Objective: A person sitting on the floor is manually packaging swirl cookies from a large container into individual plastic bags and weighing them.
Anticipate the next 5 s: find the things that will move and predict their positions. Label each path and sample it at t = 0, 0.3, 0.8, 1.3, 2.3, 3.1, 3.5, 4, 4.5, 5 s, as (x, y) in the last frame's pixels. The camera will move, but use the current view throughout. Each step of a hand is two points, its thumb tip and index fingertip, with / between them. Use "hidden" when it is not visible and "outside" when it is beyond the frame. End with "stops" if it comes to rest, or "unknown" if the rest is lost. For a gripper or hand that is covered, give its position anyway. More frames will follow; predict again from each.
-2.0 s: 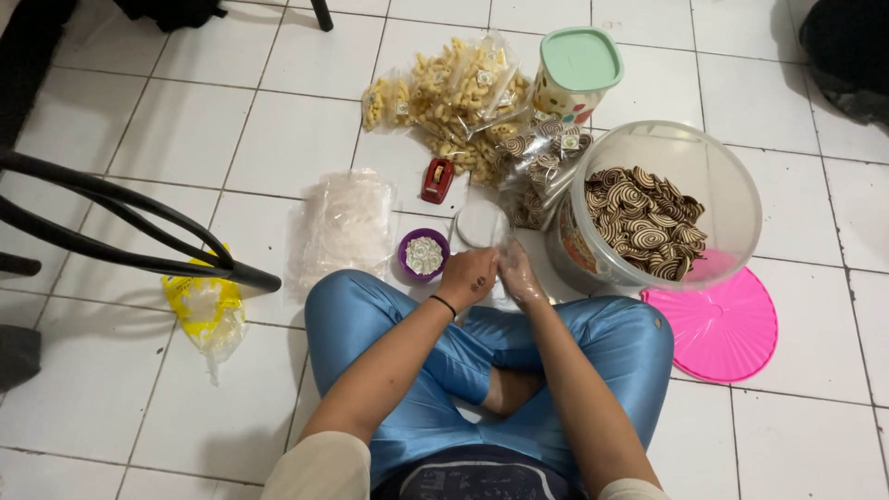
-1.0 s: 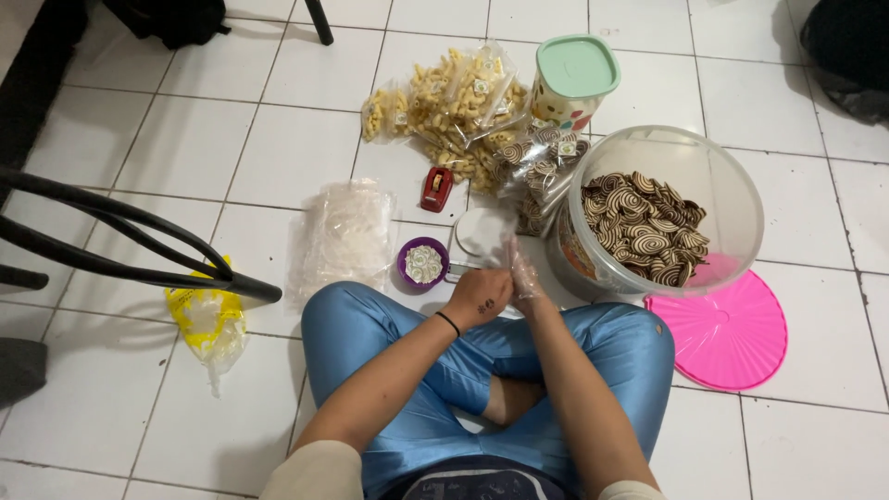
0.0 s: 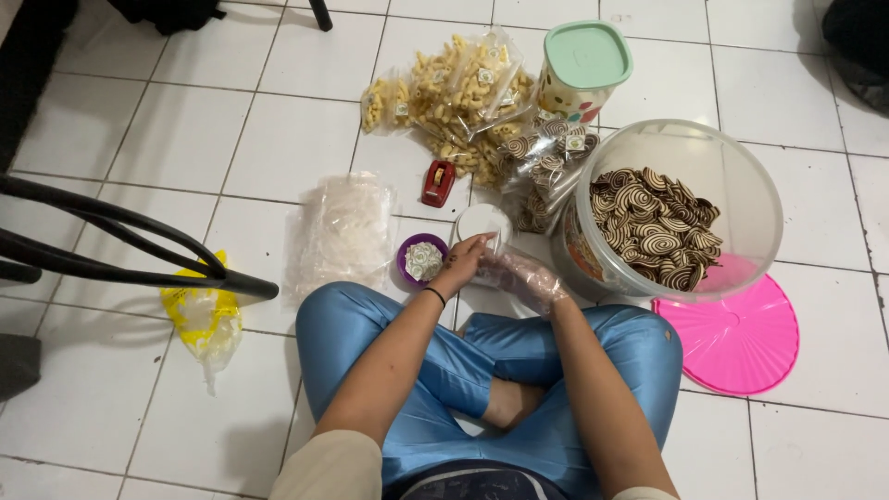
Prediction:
clear plastic bag: (493, 264) (493, 265) (497, 268) (499, 266) (518, 272) (512, 269) (514, 264) stops
handful of swirl cookies: hidden hidden hidden hidden hidden hidden hidden (620, 231) (578, 253) (540, 252)
right hand: (494, 251)/(488, 247) (492, 262)/(491, 246) (502, 250)/(495, 241) (497, 273)/(495, 241) (526, 302)/(524, 262) (596, 238)/(617, 187) (597, 251)/(597, 237) (618, 234)/(609, 226) (571, 249)/(550, 232) (532, 245)/(519, 221)

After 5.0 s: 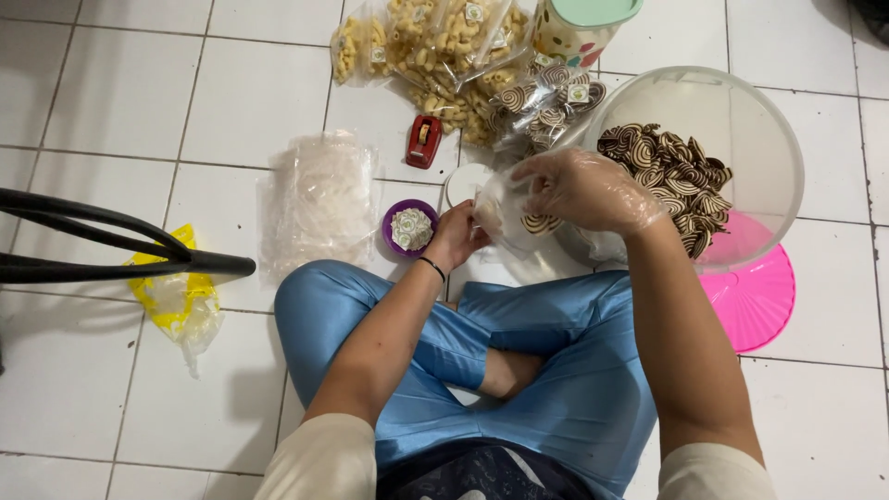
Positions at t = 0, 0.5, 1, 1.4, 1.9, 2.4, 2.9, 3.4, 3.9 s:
handful of swirl cookies: (539, 218) (488, 199) (478, 215) (475, 216) (474, 217) (474, 216) (473, 216) (475, 214) (477, 210)
handful of swirl cookies: hidden hidden hidden hidden hidden hidden hidden (600, 158) (542, 201)
left hand: (476, 209)/(485, 205) (472, 197)/(484, 199) (472, 187)/(481, 198) (461, 179)/(479, 198) (461, 182)/(487, 198) (461, 182)/(488, 198) (459, 181)/(485, 198) (462, 182)/(486, 194) (467, 178)/(483, 196)
right hand: (530, 210)/(515, 182) (506, 212)/(489, 177) (604, 149)/(623, 121) (594, 200)/(594, 195) (598, 208)/(586, 194) (589, 200)/(588, 188) (589, 182)/(593, 174) (613, 172)/(611, 154) (551, 201)/(545, 191)

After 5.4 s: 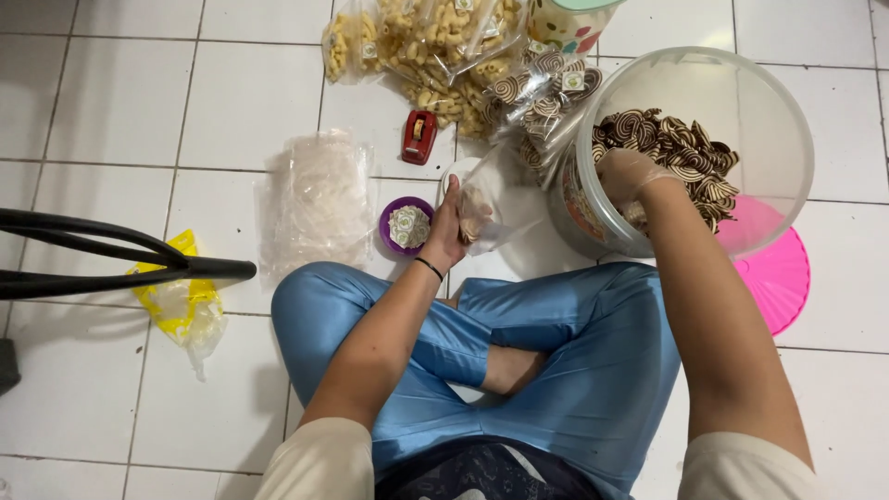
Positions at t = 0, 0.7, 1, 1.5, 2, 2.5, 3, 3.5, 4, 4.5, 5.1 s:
clear plastic bag: (489, 206) (489, 205) (487, 204) (486, 200) (487, 200) (487, 203) (473, 194) (484, 190) (470, 188) stops
left hand: (449, 173)/(476, 197) (452, 176)/(484, 192) (452, 174)/(485, 191) (445, 174)/(476, 190) (448, 175)/(477, 191) (446, 169)/(477, 181) (429, 173)/(452, 169) (458, 184)/(439, 171) (440, 185)/(419, 160) (446, 194)/(442, 186) (448, 205)/(448, 194)
right hand: (599, 194)/(601, 191) (541, 201)/(529, 197) (592, 144)/(582, 134) (599, 207)/(593, 201) (596, 160)/(589, 138) (521, 189)/(513, 173) (508, 206)/(576, 177) (507, 169)/(501, 169) (495, 170)/(498, 165) (505, 216)/(511, 195) (483, 187)/(503, 171)

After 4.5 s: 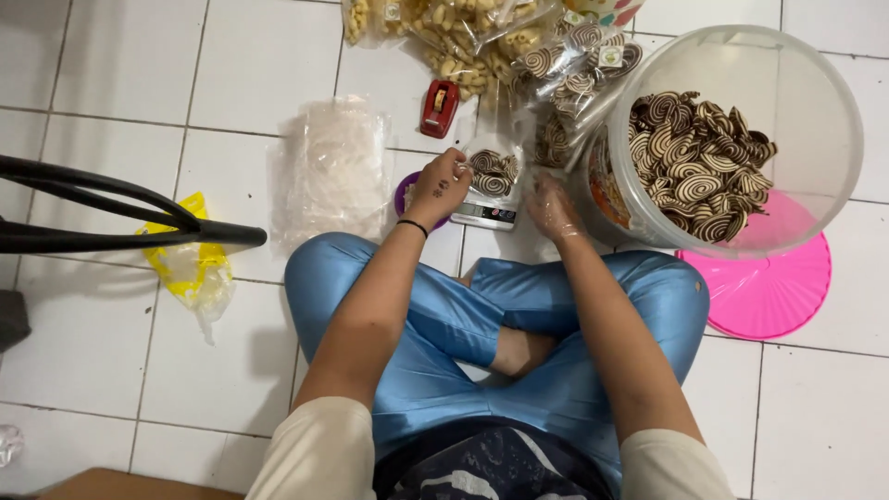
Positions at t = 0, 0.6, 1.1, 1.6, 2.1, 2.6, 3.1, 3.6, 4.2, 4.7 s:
clear plastic bag: (493, 165) (494, 165) (502, 161) (629, 129) (689, 128) (703, 130) (695, 145) (542, 166) (495, 165) (495, 165)
left hand: (469, 171)/(465, 163) (470, 183)/(471, 171) (467, 160)/(446, 147) (609, 131)/(600, 127) (697, 95)/(665, 100) (686, 111)/(669, 117) (672, 115)/(664, 109) (524, 158)/(531, 155) (458, 143)/(454, 141) (465, 151)/(462, 149)
right hand: (527, 198)/(534, 177) (507, 166)/(528, 151) (528, 165)/(528, 161) (693, 133)/(715, 124) (723, 140)/(729, 138) (732, 129)/(747, 125) (734, 131)/(754, 123) (577, 150)/(574, 123) (529, 160)/(536, 147) (539, 187)/(549, 168)

